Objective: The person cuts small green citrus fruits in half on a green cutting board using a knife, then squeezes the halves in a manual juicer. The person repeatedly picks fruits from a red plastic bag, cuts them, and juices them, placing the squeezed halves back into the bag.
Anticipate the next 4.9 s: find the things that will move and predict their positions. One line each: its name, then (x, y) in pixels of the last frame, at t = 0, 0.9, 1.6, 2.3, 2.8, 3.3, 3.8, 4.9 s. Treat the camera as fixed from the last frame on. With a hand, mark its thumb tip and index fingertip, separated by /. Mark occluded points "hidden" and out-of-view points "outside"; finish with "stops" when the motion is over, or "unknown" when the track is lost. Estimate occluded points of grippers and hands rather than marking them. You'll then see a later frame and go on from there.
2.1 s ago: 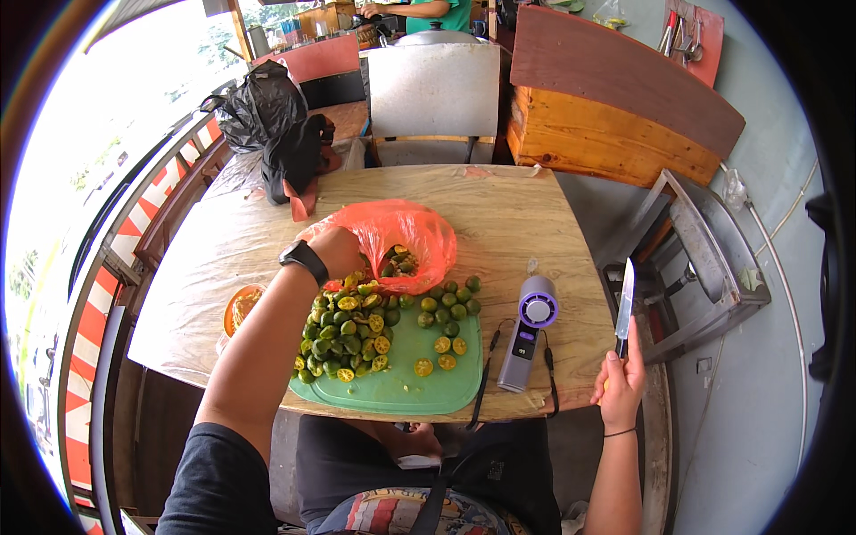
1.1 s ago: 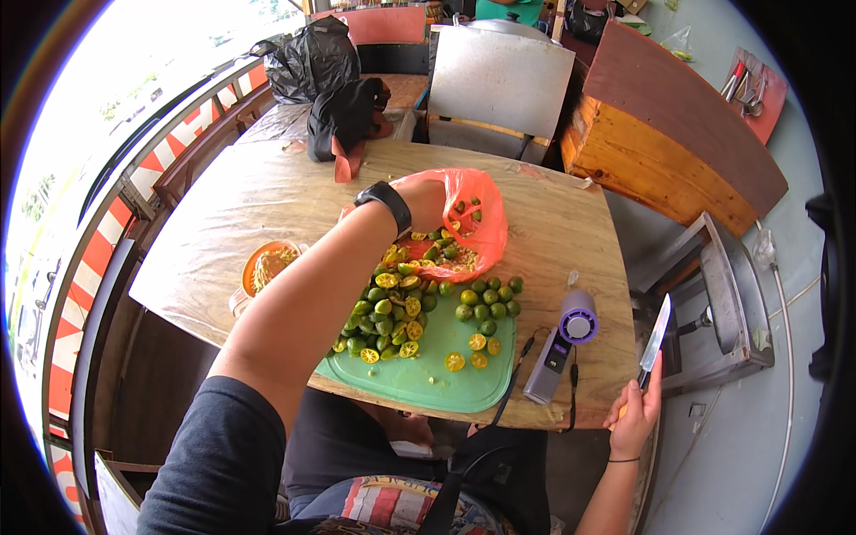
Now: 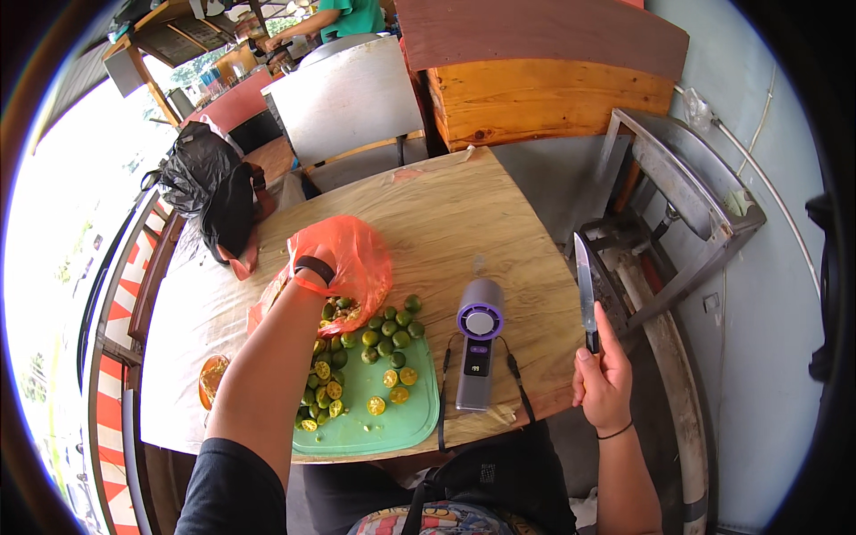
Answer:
red plastic bag: (337, 272) (330, 273) (327, 271) (325, 276) (322, 284) (307, 297) (307, 297) (328, 276)
handful of green citrus fruits: hidden hidden hidden hidden hidden (312, 347) (423, 334) (403, 340)
left hand: (350, 263)/(348, 249) (333, 258)/(326, 246) (334, 247)/(332, 237) (344, 260)/(349, 256) (325, 276)/(333, 259) (317, 364)/(323, 358) (433, 361)/(436, 351) (344, 265)/(347, 260)

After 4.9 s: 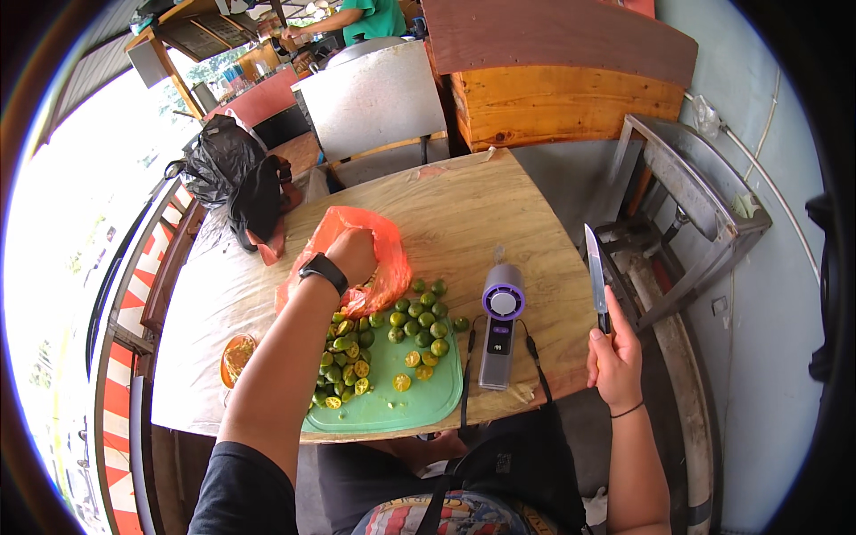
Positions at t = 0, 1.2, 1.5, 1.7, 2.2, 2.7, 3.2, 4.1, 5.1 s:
kitchen knife: (598, 289) (597, 289) (596, 289) (597, 289) (596, 288) (603, 286) (619, 288) (653, 300) (633, 288)
small green citrus fruit: hidden hidden hidden hidden (347, 264) (409, 343) stops
left hand: (370, 255)/(372, 250) (374, 247)/(373, 241) (387, 247)/(385, 242) (384, 248)/(380, 240) (350, 276)/(348, 259) (404, 360)/(408, 336) (198, 423)/(182, 416) (209, 426)/(191, 419) (209, 410)/(195, 403)
right hand: (595, 331)/(604, 288) (593, 331)/(603, 289) (594, 330)/(603, 289) (593, 331)/(603, 289) (593, 331)/(603, 289) (599, 327)/(608, 284) (615, 323)/(628, 283) (645, 333)/(662, 304) (618, 316)/(634, 292)

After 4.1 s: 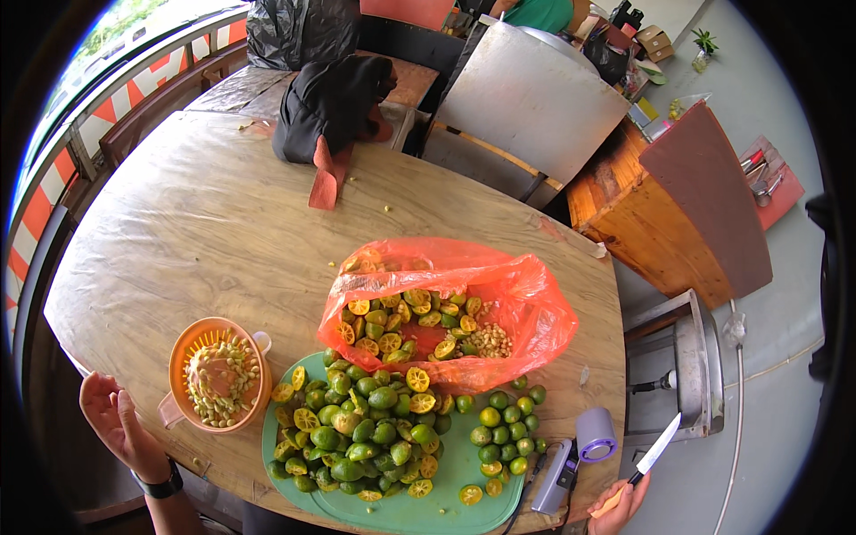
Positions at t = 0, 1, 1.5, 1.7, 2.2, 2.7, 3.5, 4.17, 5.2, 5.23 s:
kitchen knife: (645, 463) (644, 452) (637, 444) stops
small citrus half: (471, 494) (471, 494) (471, 494) (471, 494) (455, 492) (208, 321) (193, 329) (200, 314) (353, 421) (367, 431)
left hand: (118, 394)/(95, 371) (121, 361)/(104, 341) (323, 503)/(317, 495) (452, 500)/(466, 468) (455, 491)/(462, 467) (205, 325)/(203, 288) (194, 339)/(193, 309) (200, 298)/(190, 306) (347, 419)/(339, 402) (363, 430)/(356, 413)
right hand: (630, 485)/(645, 465) (626, 469)/(639, 452) (618, 460)/(630, 442) stops

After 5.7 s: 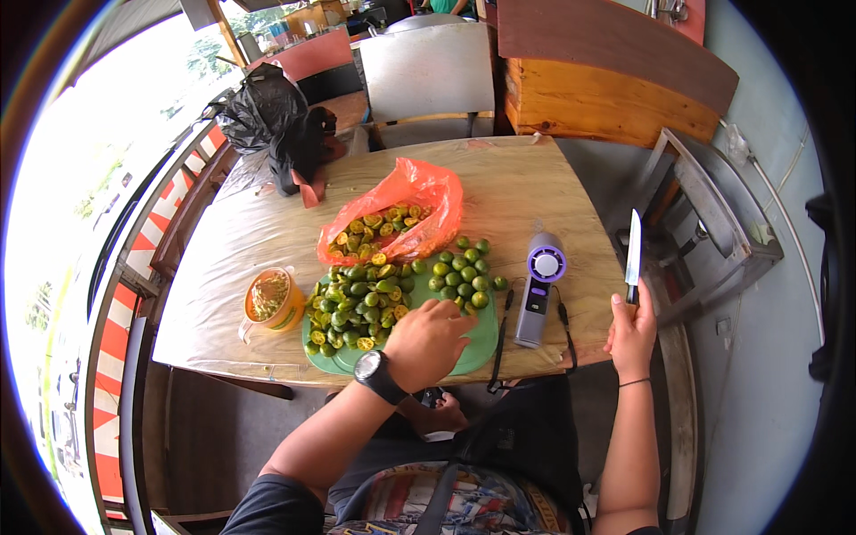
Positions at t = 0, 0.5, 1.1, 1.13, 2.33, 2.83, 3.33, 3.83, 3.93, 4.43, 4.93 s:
small citrus half: (464, 321) (321, 282) (258, 284) (257, 284) (313, 281) hidden hidden hidden hidden hidden hidden
small citrus half: (456, 305) (456, 305) (456, 305) (456, 305) (456, 305) (456, 305) (453, 287) (261, 257) (260, 265) (261, 284) (257, 281)
left hand: (464, 340)/(472, 326) (326, 289)/(329, 269) (261, 292)/(256, 284) (261, 291)/(256, 284) (317, 283)/(311, 279) (435, 309)/(446, 293) (446, 308)/(454, 293) (271, 268)/(264, 249) (267, 273)/(262, 255) (271, 291)/(262, 281) (264, 284)/(259, 286)

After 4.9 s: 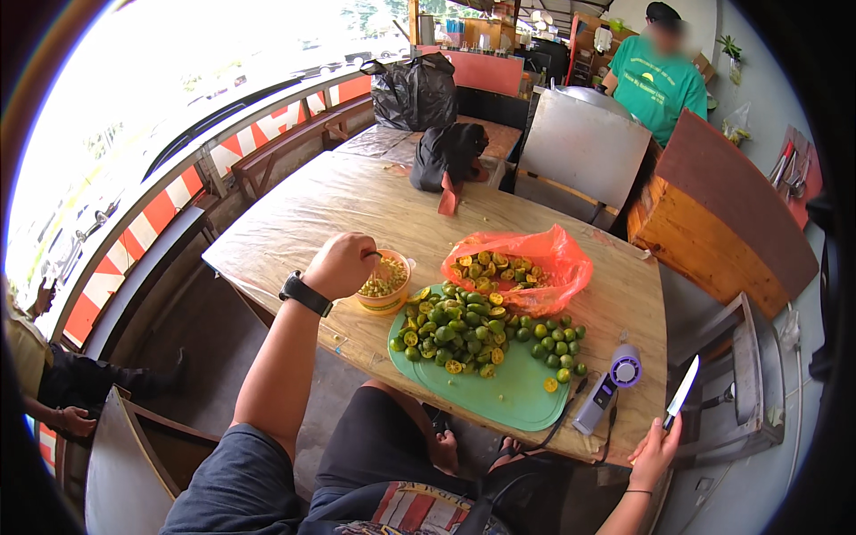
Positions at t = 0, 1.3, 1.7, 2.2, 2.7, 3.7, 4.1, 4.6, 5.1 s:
small citrus half: (551, 385) (551, 385) (553, 387) (379, 251) (375, 261) (372, 254) (432, 313) hidden hidden
left hand: (375, 260)/(368, 258) (512, 351)/(524, 345) (541, 396)/(549, 395) (380, 262)/(384, 245) (382, 272)/(374, 260) (376, 259)/(373, 257) (439, 324)/(445, 311) (339, 286)/(343, 268) (337, 304)/(336, 287)

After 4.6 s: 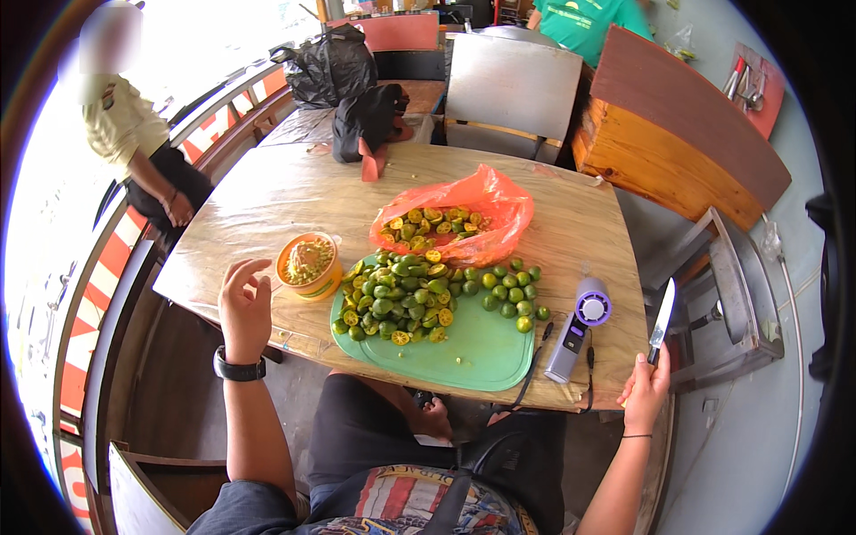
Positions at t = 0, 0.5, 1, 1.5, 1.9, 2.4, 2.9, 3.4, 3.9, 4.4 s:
kitchen knife: (659, 332) (660, 333) (660, 334) (660, 333) (661, 333) (660, 332) (658, 333) (657, 334) (587, 245) (481, 198)
orange juicer strainer top: (306, 259) (306, 259) (304, 262) (302, 262) (273, 250) (275, 258) (292, 233) (430, 203) (448, 230) (452, 233)
left hand: (271, 282)/(272, 263) (279, 300)/(274, 283) (281, 300)/(274, 281) (269, 277)/(272, 289) (247, 279)/(256, 286) (252, 287)/(263, 298) (256, 267)/(267, 273) (401, 224)/(402, 227) (414, 235)/(411, 234) (409, 219)/(406, 220)

